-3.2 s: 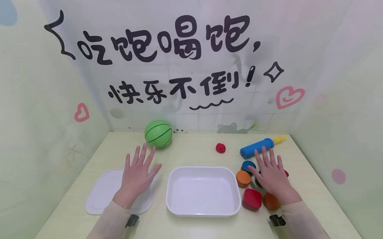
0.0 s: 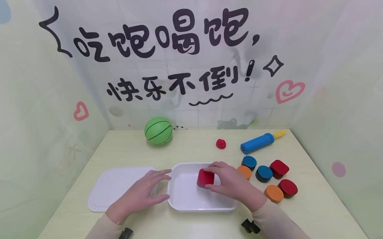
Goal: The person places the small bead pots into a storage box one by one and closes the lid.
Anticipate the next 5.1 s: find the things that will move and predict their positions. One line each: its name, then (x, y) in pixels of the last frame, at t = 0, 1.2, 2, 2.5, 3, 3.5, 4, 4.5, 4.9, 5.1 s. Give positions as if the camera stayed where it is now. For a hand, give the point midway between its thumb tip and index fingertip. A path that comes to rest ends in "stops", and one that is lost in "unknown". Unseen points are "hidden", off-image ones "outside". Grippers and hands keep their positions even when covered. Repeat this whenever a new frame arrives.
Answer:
red square bead pot: (205, 178) (181, 182) stops
orange round bead pot: (274, 195) (274, 195) (274, 195) (274, 195) (276, 194) (277, 193) (277, 193) (272, 190) (262, 184) (252, 184)
right hand: (206, 181) (178, 185) (202, 183) (228, 183) (254, 186) (275, 194) (278, 199) (272, 194) (261, 189) (252, 188)

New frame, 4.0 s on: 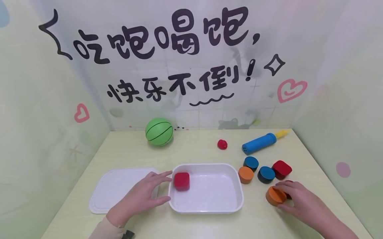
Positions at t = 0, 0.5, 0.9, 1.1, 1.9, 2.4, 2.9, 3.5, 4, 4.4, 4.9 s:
orange round bead pot: (276, 196) (271, 193) (260, 187) (250, 187) (205, 195) (187, 199) (182, 201) stops
right hand: (277, 201) (271, 196) (260, 191) (251, 190) (204, 200) (184, 204) (180, 205) (181, 204) (211, 196) (240, 187) (270, 185)

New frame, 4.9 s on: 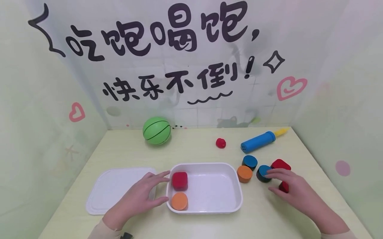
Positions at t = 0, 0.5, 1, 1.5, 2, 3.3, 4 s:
red round bead pot: (285, 187) (285, 187) (290, 189) (282, 186) (253, 180) (198, 180) (196, 181)
right hand: (269, 185) (288, 187) (289, 191) (281, 189) (252, 184) (195, 184) (195, 185)

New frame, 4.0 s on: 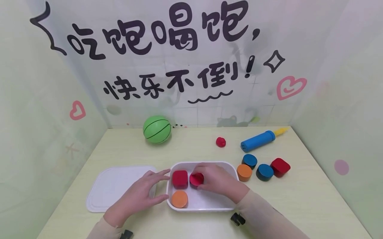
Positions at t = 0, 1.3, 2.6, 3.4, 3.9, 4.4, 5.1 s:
orange round bead pot: (244, 172) (244, 172) (247, 173) (238, 172) (215, 187) (202, 195) (197, 198)
right hand: (195, 184) (242, 169) (248, 174) (240, 177) (215, 192) (202, 200) (196, 203)

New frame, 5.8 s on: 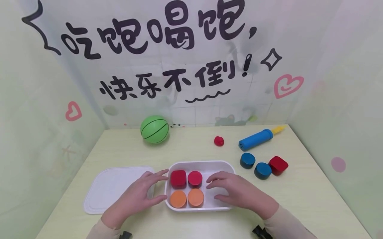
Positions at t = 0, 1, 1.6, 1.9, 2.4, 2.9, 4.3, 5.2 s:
blue round bead pot: (263, 171) (263, 171) (263, 171) (263, 171) (255, 168) (232, 172) (211, 178) (211, 178)
right hand: (212, 196) (265, 172) (265, 173) (265, 173) (257, 172) (235, 177) (214, 182) (265, 163)

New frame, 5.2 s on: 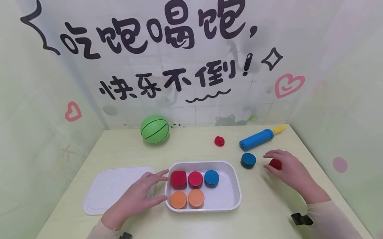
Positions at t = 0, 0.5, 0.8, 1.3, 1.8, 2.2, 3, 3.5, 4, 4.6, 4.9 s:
red square bead pot: (276, 165) (276, 165) (278, 166) (277, 166) (263, 165) (241, 174) (214, 194) (214, 196) stops
right hand: (266, 163) (281, 165) (280, 167) (279, 168) (264, 168) (242, 180) (215, 200) (214, 203) (213, 203) (227, 183) (244, 167)

